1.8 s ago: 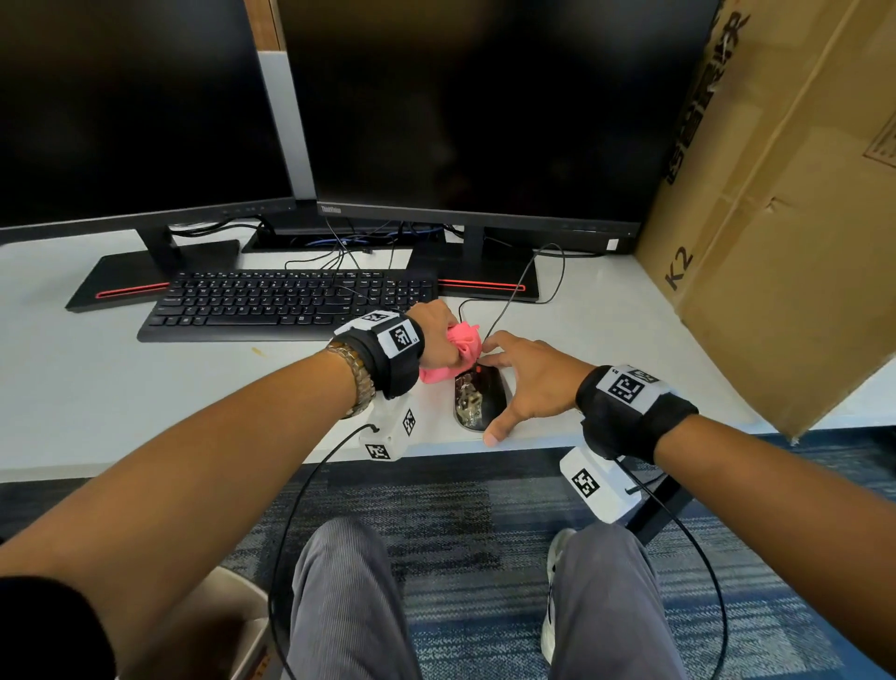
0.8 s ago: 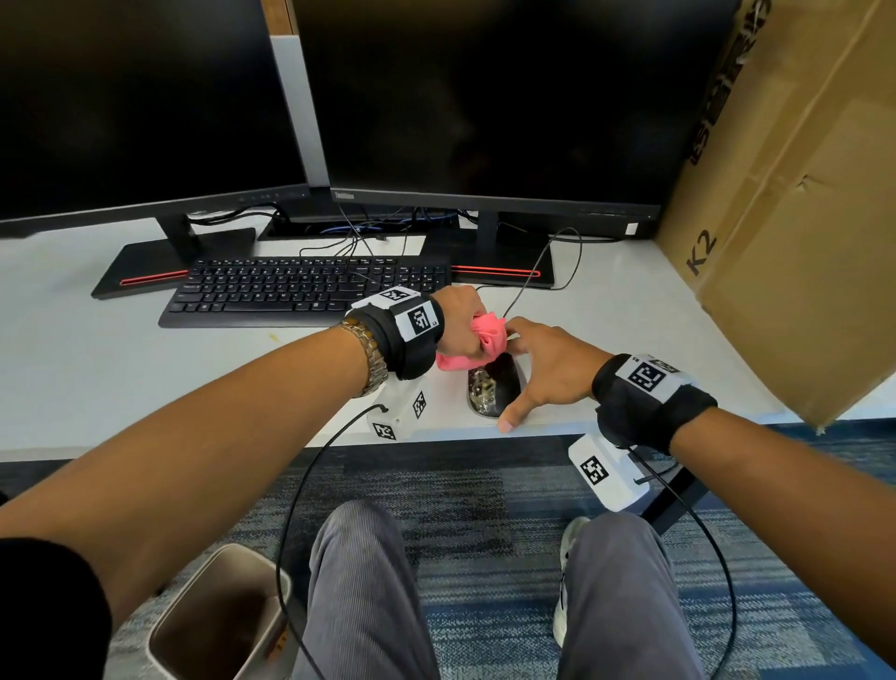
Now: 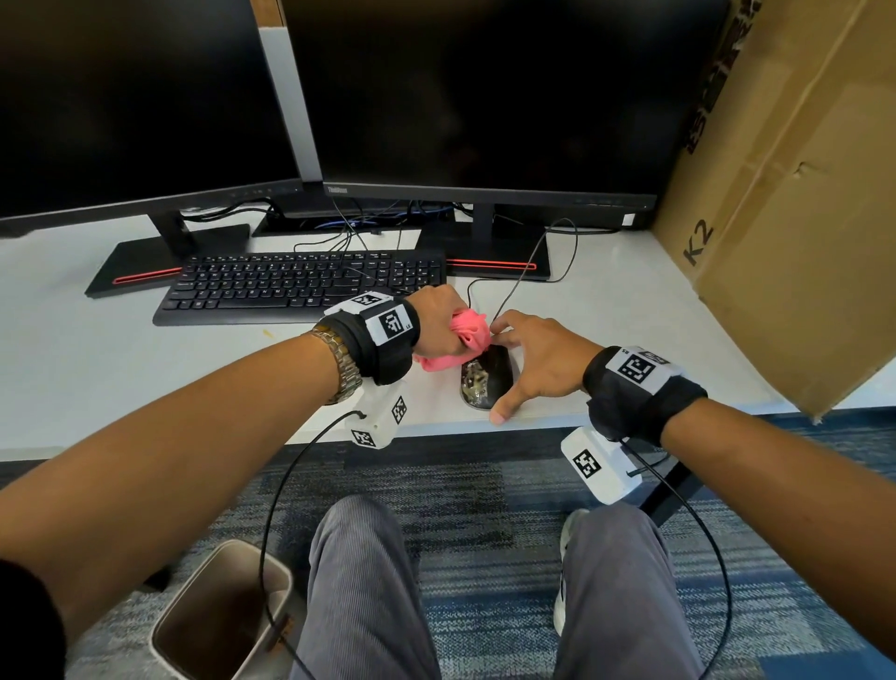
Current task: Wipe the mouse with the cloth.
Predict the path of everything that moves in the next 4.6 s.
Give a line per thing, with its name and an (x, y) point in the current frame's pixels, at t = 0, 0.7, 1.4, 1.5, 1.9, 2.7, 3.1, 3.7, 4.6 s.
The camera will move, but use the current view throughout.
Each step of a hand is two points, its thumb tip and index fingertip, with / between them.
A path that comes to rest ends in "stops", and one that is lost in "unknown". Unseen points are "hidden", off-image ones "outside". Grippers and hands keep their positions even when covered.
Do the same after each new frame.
pink cloth: (466, 338) (462, 343) (460, 344) (458, 347) (452, 339) (450, 340) (452, 354) (463, 336) (452, 328)
left hand: (462, 349)/(449, 347) (463, 352)/(446, 349) (460, 355)/(450, 351) (459, 358)/(449, 355) (449, 349)/(446, 344) (450, 350)/(444, 344) (451, 366)/(443, 359) (464, 350)/(452, 342) (456, 345)/(448, 340)

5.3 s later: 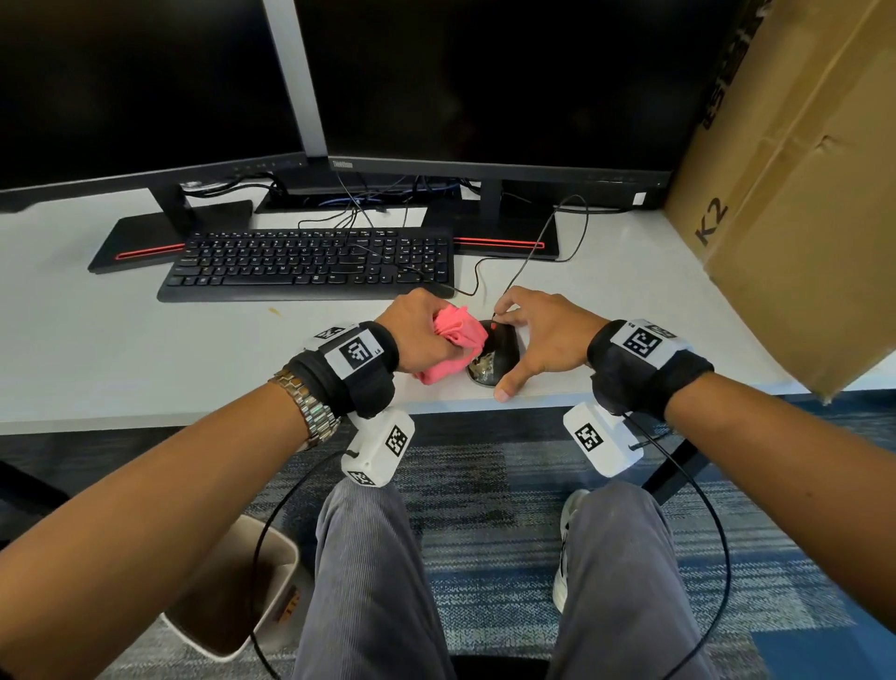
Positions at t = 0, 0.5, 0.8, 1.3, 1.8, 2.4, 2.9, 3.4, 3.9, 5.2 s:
pink cloth: (456, 339) (456, 344) (452, 333) (454, 348) (453, 346) (428, 324) (438, 326) (453, 330) (432, 329) (422, 352)
black wired mouse: (494, 352) (493, 352) (492, 352) (492, 352) (491, 353) (474, 356) stops
left hand: (458, 354)/(452, 350) (457, 359)/(448, 355) (452, 346)/(445, 341) (458, 358)/(446, 357) (461, 353)/(446, 357) (428, 331)/(429, 331) (436, 339)/(436, 332) (440, 341)/(450, 340) (428, 343)/(430, 338) (417, 362)/(414, 372)
right hand: (499, 394)/(502, 319) (493, 397)/(498, 320) (493, 397)/(498, 320) (492, 398)/(499, 323) (509, 385)/(489, 316) (510, 370)/(497, 319) (490, 360)/(455, 321) (492, 362)/(467, 329) stops

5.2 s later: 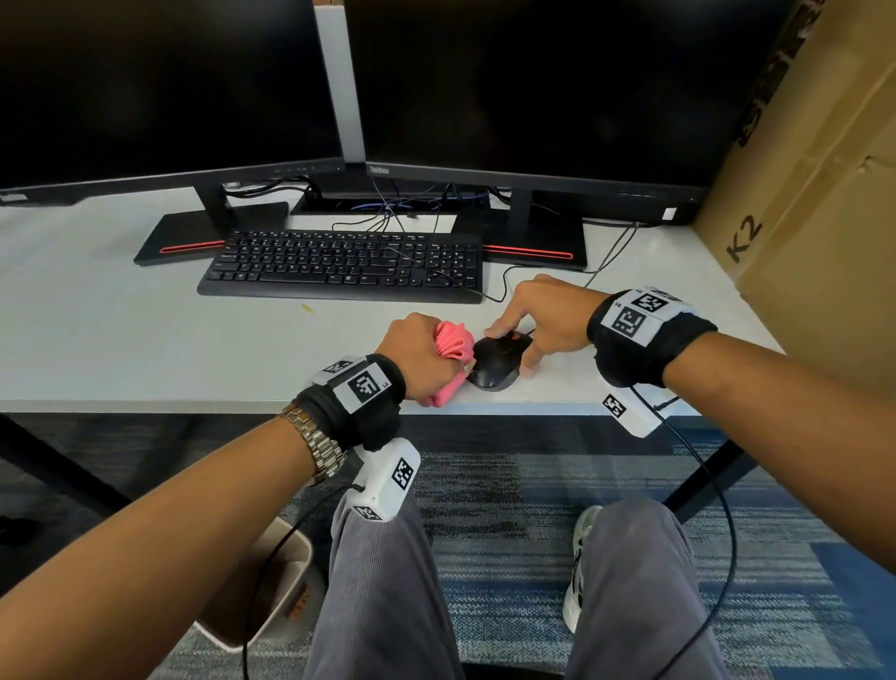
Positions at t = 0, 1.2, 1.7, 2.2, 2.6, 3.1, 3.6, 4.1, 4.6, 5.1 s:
pink cloth: (452, 353) (476, 338) (452, 324) (474, 332) (506, 355) (447, 332) (460, 372) (434, 316) (474, 355) (444, 306)
left hand: (447, 363)/(444, 372) (477, 347)/(465, 353) (451, 338)/(440, 340) (476, 345)/(467, 347) (500, 359)/(484, 361) (452, 344)/(437, 354) (458, 384)/(444, 386) (445, 329)/(431, 331) (472, 365)/(455, 368) (461, 310)/(459, 299)
right hand: (519, 368)/(492, 332) (522, 373)/(496, 345) (522, 372)/(491, 337) (521, 374)/(498, 346) (528, 370)/(504, 348) (524, 372)/(493, 336) (523, 372)/(493, 337) (522, 370)/(491, 336) (526, 371)/(491, 338) (529, 373)/(493, 328)

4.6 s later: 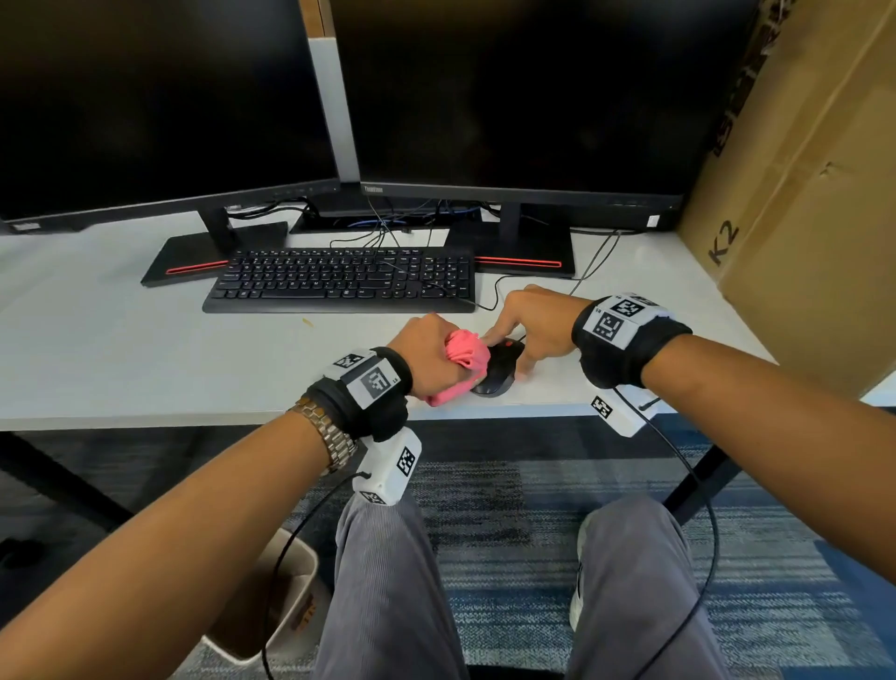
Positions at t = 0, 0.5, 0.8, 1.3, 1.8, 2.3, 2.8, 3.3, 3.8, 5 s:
pink cloth: (466, 360) (437, 315) (457, 318) (500, 312) (523, 310) (529, 342) (538, 320) (518, 348) (536, 318) (332, 327)
black wired mouse: (496, 367) (493, 367) (494, 368) (494, 368) (494, 368) (492, 369) (496, 364) (491, 371) (492, 365) (528, 379)
left hand: (465, 370)/(448, 373) (452, 318)/(451, 308) (476, 304)/(481, 297) (499, 314)/(483, 284) (505, 326)/(477, 295) (482, 381)/(472, 335) (485, 385)/(479, 320) (483, 387)/(482, 321) (475, 390)/(472, 326) (339, 335)/(323, 318)
right hand: (518, 375)/(483, 345) (521, 377)/(485, 335) (479, 332)/(467, 304) (509, 318)/(507, 303) (525, 323)/(499, 305) (520, 354)/(543, 339) (532, 342)/(551, 324) (510, 367)/(531, 347) (523, 332)/(554, 310) (348, 322)/(374, 322)

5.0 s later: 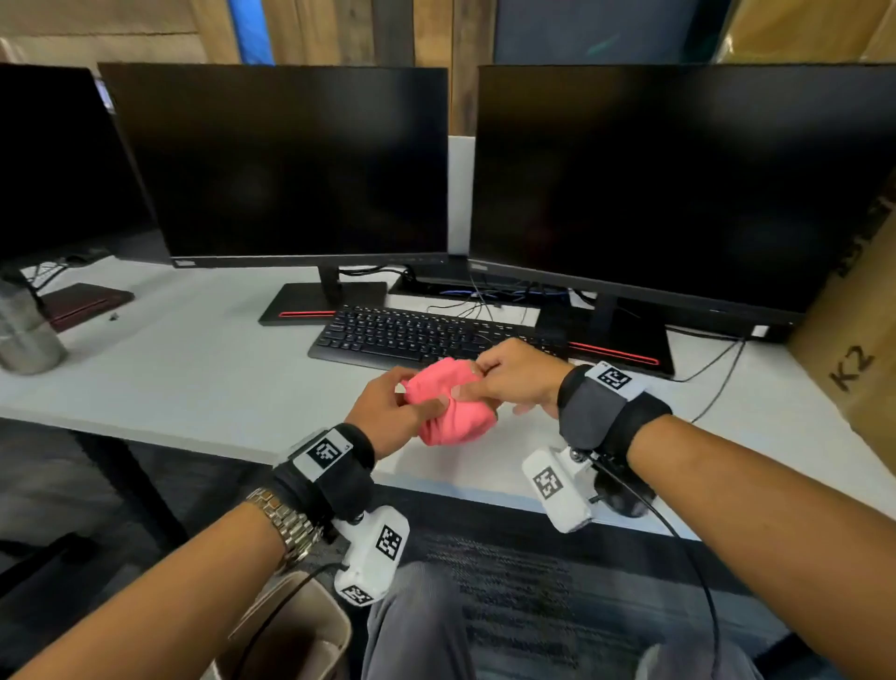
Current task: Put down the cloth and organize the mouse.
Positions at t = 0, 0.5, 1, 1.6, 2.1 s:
pink cloth: (449, 401) (401, 411) (402, 411) (431, 427) (431, 427)
left hand: (442, 404)/(425, 384) (395, 400)/(374, 404) (373, 379)/(367, 405) (446, 361)/(436, 365) (608, 401)/(588, 421)
right hand: (452, 393)/(475, 396) (407, 402)/(430, 396) (415, 386)/(431, 381) (496, 392)/(500, 386) (675, 429)/(685, 438)

